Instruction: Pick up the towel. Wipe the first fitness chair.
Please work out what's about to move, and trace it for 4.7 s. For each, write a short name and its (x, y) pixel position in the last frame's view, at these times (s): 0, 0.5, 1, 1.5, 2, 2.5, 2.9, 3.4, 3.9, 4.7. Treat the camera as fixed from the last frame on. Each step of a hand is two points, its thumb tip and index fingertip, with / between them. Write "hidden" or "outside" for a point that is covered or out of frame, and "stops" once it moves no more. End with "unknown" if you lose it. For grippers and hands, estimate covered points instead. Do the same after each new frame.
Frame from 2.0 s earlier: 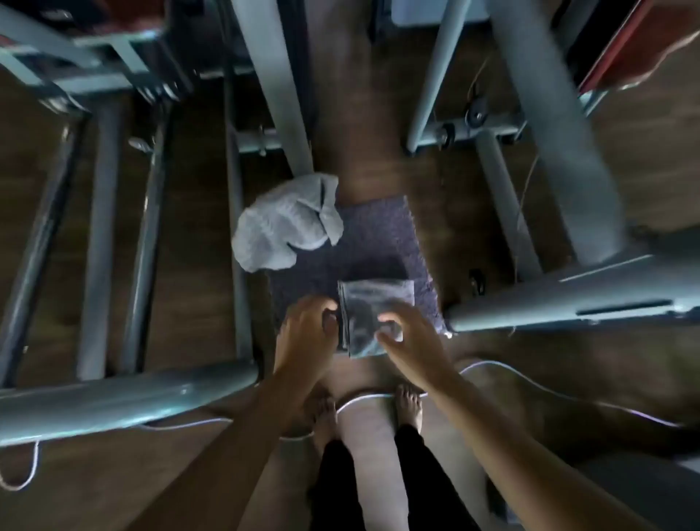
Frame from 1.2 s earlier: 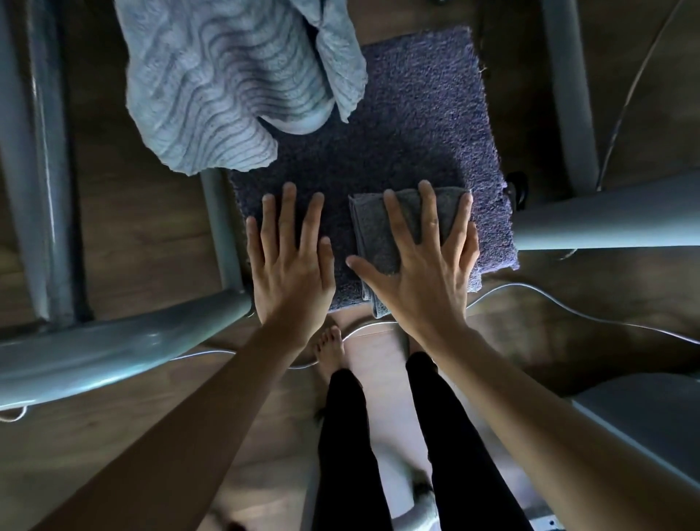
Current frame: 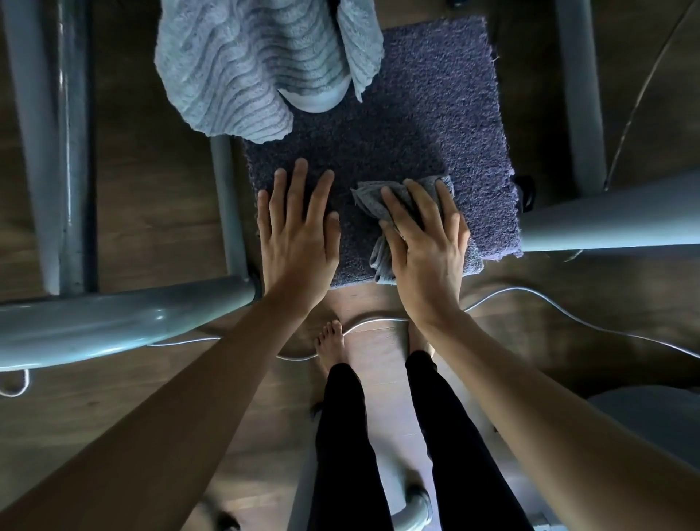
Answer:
small folded gray towel: (418, 228) (478, 200) hidden hidden hidden hidden hidden hidden hidden hidden
left hand: (329, 213)/(322, 174) (344, 204)/(352, 166) unknown
right hand: (390, 217)/(391, 191) (479, 170)/(469, 132) unknown

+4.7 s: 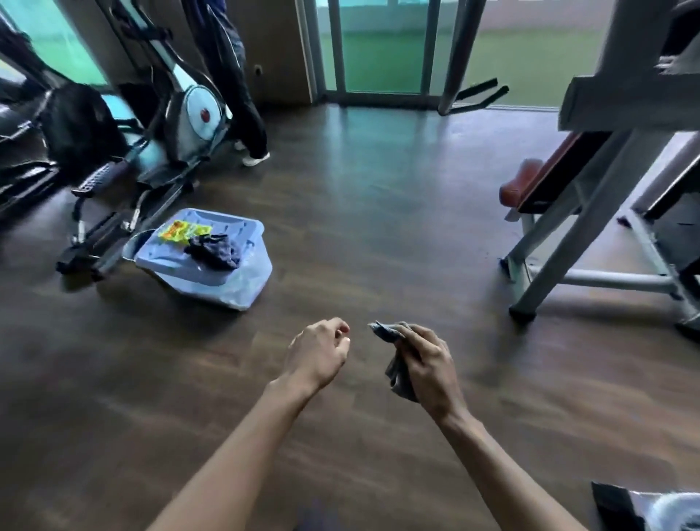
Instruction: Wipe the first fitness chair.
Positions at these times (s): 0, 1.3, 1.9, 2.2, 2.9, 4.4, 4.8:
small folded gray towel: (399, 360) (394, 72) (458, 53) (502, 48) (531, 78) (535, 160) (530, 168)
left hand: (348, 336)/(350, 328) (376, 68)/(379, 70) (450, 41)/(453, 43) (500, 34)/(504, 37) (563, 66)/(562, 72) (554, 179)/(557, 189) (553, 180)/(556, 190)
right hand: (394, 336)/(387, 328) (399, 69)/(393, 61) (463, 48)/(465, 46) (510, 43)/(514, 41) (536, 79)/(540, 81) (539, 160)/(536, 166) (535, 171)/(530, 176)

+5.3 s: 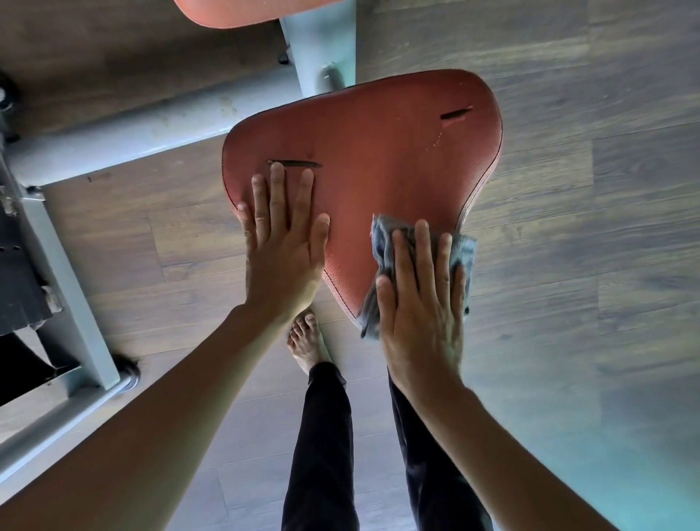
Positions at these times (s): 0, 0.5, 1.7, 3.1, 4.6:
small folded gray towel: (418, 278) (420, 246) (465, 152) (422, 139) (383, 183)
left hand: (319, 216)/(301, 171) (321, 215)/(302, 174) (359, 162)/(343, 123) (343, 157)/(327, 118) (410, 175)/(380, 130)
right hand: (387, 276)/(407, 234) (388, 235)/(412, 196) (450, 142)/(473, 108) (386, 135)/(394, 92) (421, 108)/(419, 80)

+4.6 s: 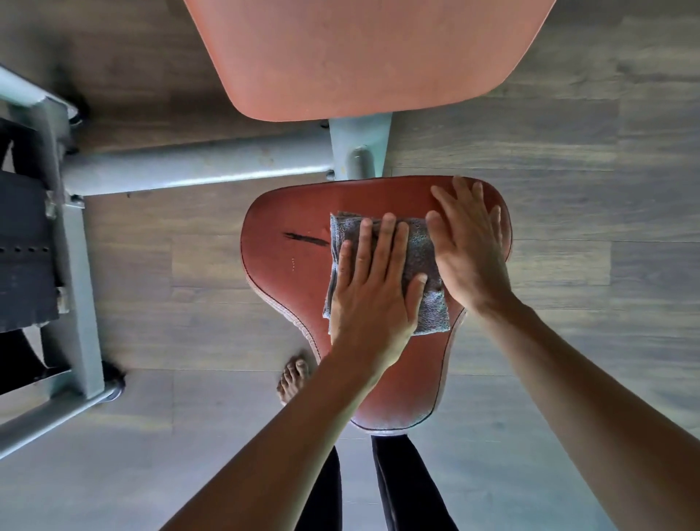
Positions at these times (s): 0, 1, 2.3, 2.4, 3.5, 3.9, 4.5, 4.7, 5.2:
small folded gray towel: (387, 274) (344, 286) (314, 293) (305, 262) (296, 235) (314, 264) (317, 247) (306, 246) (290, 230)
left hand: (414, 272)/(393, 225) (365, 275)/(334, 239) (338, 291)/(315, 249) (330, 262)/(309, 219) (317, 233)/(305, 195) (340, 260)/(329, 218) (330, 251)/(324, 203) (321, 250)/(313, 202) (271, 217)/(268, 184)
right hand: (435, 212)/(438, 184) (412, 214)/(436, 181) (406, 227)/(429, 192) (405, 226)/(427, 191) (412, 225)/(425, 192) (409, 221)/(420, 188) (375, 244)/(382, 238) (353, 252)/(359, 240) (352, 249)/(363, 213)

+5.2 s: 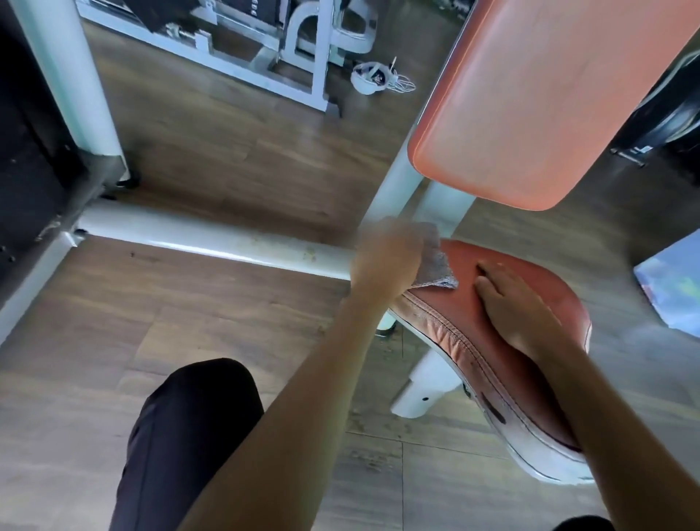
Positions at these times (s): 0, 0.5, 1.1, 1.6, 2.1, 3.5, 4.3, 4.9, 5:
small folded gray towel: (416, 256) (400, 244) (404, 253) (415, 284) (429, 301) (550, 430) (518, 347) (554, 415) (570, 433)
left hand: (415, 233)/(406, 216) (388, 232)/(381, 221) (391, 239)/(372, 223) (413, 269)/(373, 240) (436, 302)/(376, 287) (552, 424)/(472, 381) (553, 345)/(532, 322) (518, 301)/(516, 301) (539, 311)/(535, 308)
right hand: (479, 277)/(476, 259) (477, 272)/(476, 257) (477, 273)/(475, 257) (478, 272)/(475, 256) (496, 286)/(487, 267) (509, 298)/(495, 277) (575, 291)/(553, 280) (540, 389)/(563, 364) (552, 407)/(601, 392)

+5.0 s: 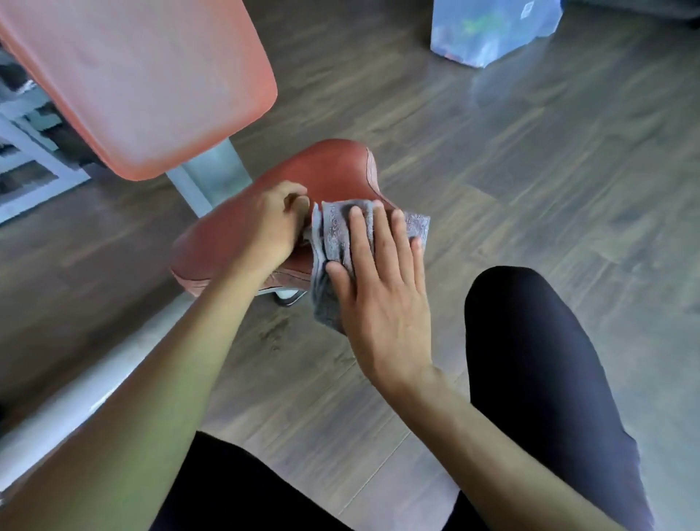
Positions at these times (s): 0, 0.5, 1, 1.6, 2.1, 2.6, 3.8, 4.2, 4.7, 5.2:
small folded gray towel: (365, 261) (359, 279) (387, 246) (385, 236) (396, 239) (371, 207) (361, 173) (368, 179) (361, 175) (363, 175)
left hand: (304, 195)/(309, 192) (320, 198)/(322, 191) (313, 196)/(315, 188) (322, 189)/(325, 190) (352, 177)/(332, 175) (325, 180)/(312, 172) (325, 152)/(313, 147) (330, 152)/(308, 150) (329, 157)/(310, 146) (330, 155)/(310, 144)
right hand: (338, 260)/(362, 214) (340, 284)/(408, 263) (374, 243)/(432, 231) (390, 212)/(418, 192) (387, 223)/(400, 190) (368, 184)/(368, 183) (359, 159)/(381, 142) (371, 162)/(374, 155) (363, 143)/(346, 157) (361, 145)/(348, 158)

